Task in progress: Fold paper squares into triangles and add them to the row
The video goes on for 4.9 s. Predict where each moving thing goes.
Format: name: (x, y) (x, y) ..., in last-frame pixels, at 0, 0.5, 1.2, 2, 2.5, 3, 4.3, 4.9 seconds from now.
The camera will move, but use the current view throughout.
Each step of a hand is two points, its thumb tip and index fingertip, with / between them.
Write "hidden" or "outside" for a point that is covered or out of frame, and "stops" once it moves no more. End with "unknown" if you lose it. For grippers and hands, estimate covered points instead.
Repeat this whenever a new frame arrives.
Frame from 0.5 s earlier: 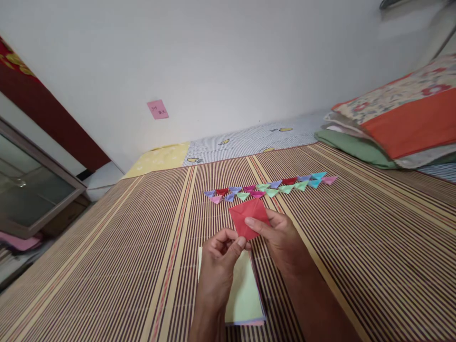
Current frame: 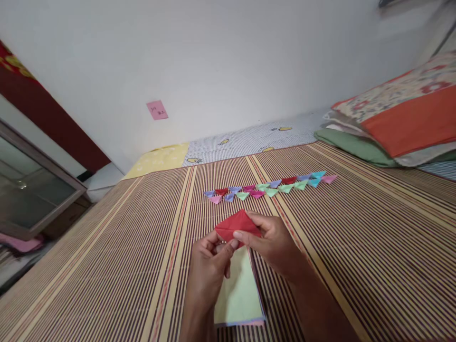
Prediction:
red origami paper: (238, 226) (230, 226) (218, 227) (219, 228) (220, 229) (215, 228) (233, 233) (245, 231)
left hand: (241, 237)/(240, 234) (222, 227)/(228, 236) (212, 225)/(218, 225) (229, 228)/(227, 221) (230, 227)/(227, 223) (223, 225)/(221, 225) (241, 228)/(246, 227) (237, 231)/(245, 235)
right hand: (236, 231)/(234, 233) (245, 224)/(234, 230) (228, 229)/(229, 235) (235, 224)/(236, 239) (237, 225)/(238, 240) (233, 226)/(237, 234) (238, 219)/(240, 232) (246, 216)/(249, 229)

